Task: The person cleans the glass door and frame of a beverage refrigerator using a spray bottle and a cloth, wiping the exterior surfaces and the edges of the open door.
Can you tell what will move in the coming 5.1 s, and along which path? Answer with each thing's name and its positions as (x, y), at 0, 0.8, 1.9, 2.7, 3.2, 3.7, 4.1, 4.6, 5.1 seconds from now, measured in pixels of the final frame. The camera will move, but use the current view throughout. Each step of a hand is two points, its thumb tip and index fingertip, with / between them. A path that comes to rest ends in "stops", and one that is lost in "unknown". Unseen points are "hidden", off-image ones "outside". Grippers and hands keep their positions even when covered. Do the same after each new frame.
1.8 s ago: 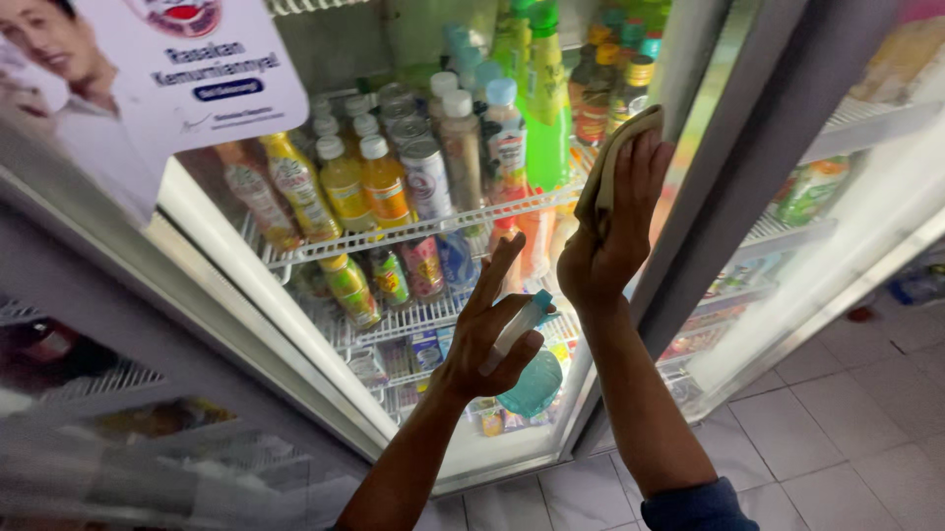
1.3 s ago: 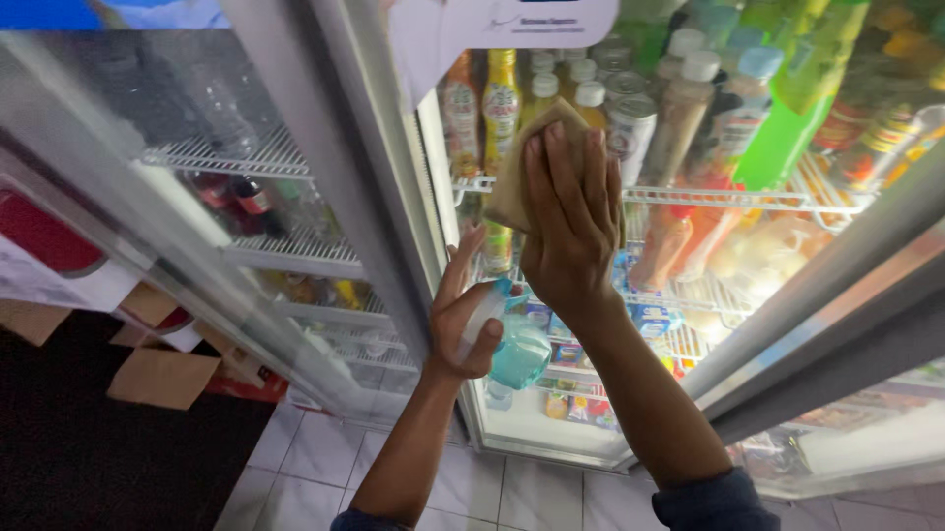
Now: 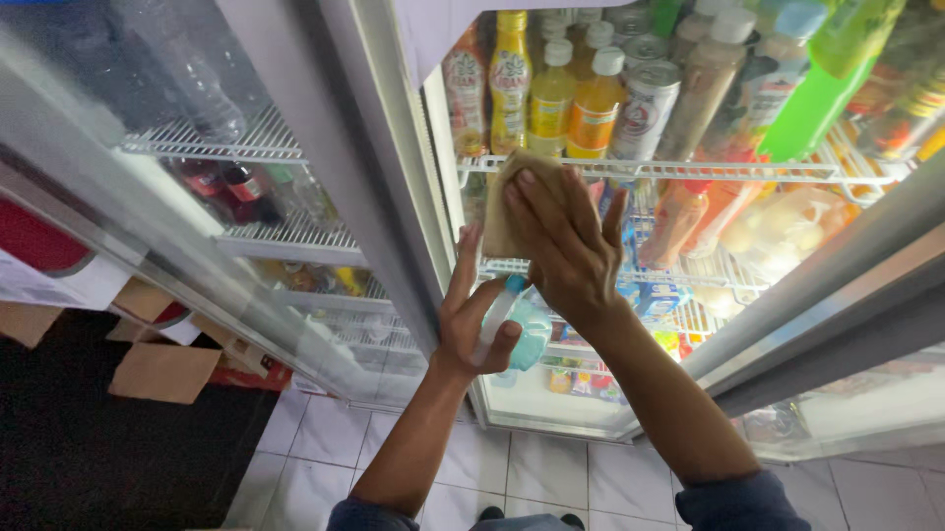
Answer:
teal spray bottle: (515, 327) (660, 362) (590, 343) (461, 348) (473, 352) (589, 355) (669, 369) (679, 368) (722, 371)
folded tan cloth: (527, 204) (740, 223) (685, 192) (499, 257) (466, 235) (650, 255) (861, 284) (822, 271) (886, 259)
left hand: (516, 319)/(519, 273) (690, 334)/(687, 304) (604, 324)/(606, 297) (453, 323)/(460, 297) (470, 333)/(468, 300) (602, 345)/(600, 317) (693, 353)/(687, 325) (701, 352)/(693, 322) (744, 357)/(734, 329)
right hand: (536, 222)/(514, 189) (738, 254)/(743, 213) (677, 224)/(693, 172) (513, 270)/(481, 252) (472, 253)/(447, 229) (651, 269)/(647, 241) (852, 303)/(890, 264) (811, 279)/(836, 256) (870, 281)/(906, 247)

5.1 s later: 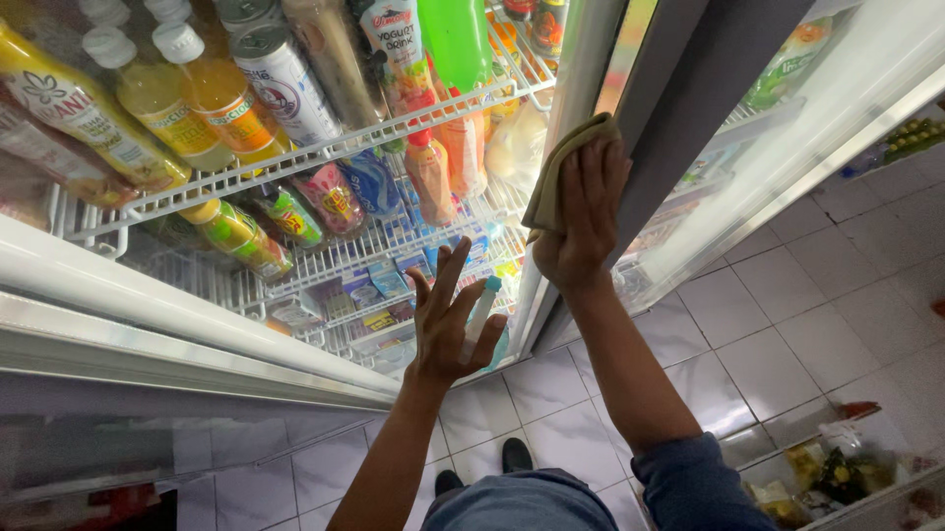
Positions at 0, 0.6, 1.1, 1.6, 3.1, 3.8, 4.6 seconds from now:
teal spray bottle: (489, 332) (482, 332) (374, 379) (214, 447) (226, 474) (322, 414) (454, 368)
folded tan cloth: (565, 174) (548, 197) (402, 247) (181, 300) (162, 328) (329, 292) (552, 227)
left hand: (500, 311)/(488, 283) (490, 318)/(481, 288) (367, 372)/(372, 332) (175, 472)/(210, 403) (128, 498)/(194, 422) (294, 423)/(321, 367) (458, 356)/(462, 324)
right hand: (563, 199)/(574, 158) (544, 221)/(559, 170) (400, 276)/(401, 230) (189, 323)/(146, 297) (179, 354)/(133, 331) (329, 320)/(312, 298) (525, 252)/(561, 215)

